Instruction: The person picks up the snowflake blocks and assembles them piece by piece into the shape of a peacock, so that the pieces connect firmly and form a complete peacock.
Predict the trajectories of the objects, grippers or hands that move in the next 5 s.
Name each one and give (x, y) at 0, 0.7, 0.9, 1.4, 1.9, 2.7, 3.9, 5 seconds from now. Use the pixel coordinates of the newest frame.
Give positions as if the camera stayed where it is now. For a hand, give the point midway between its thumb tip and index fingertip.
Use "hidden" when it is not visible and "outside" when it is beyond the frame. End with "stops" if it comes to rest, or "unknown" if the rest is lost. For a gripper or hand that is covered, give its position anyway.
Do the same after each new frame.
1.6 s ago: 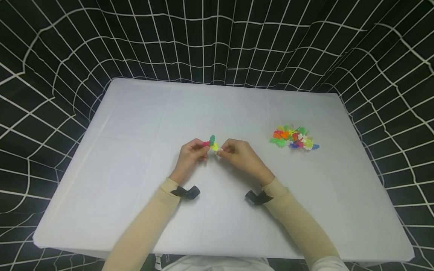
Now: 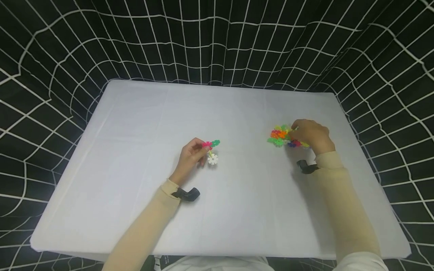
small pink, green and yellow snowflake block cluster: (211, 146) (210, 146) (210, 146) (209, 145) (211, 145) (214, 149) (213, 150) (234, 124)
large multicolored snowflake block assembly: (285, 137) (285, 137) (280, 133) (260, 127) (237, 141) (231, 152) (229, 154) (239, 138)
right hand: (296, 132) (292, 137) (286, 132) (266, 123) (243, 142) (238, 150) (235, 149) (251, 136)

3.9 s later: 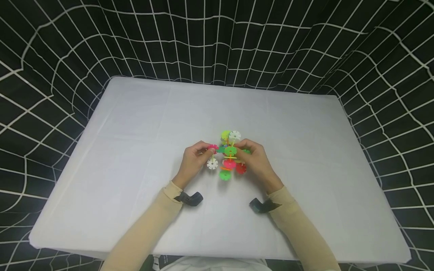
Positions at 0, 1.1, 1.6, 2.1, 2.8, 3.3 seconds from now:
small pink, green and yellow snowflake block cluster: (216, 150) (237, 124) (239, 123) stops
large multicolored snowflake block assembly: (232, 155) (242, 138) stops
left hand: (219, 151) (208, 144) (207, 144) (208, 144) (207, 132) (217, 130)
right hand: (237, 150) (253, 137) (245, 141) (246, 147) (276, 119) (257, 132)

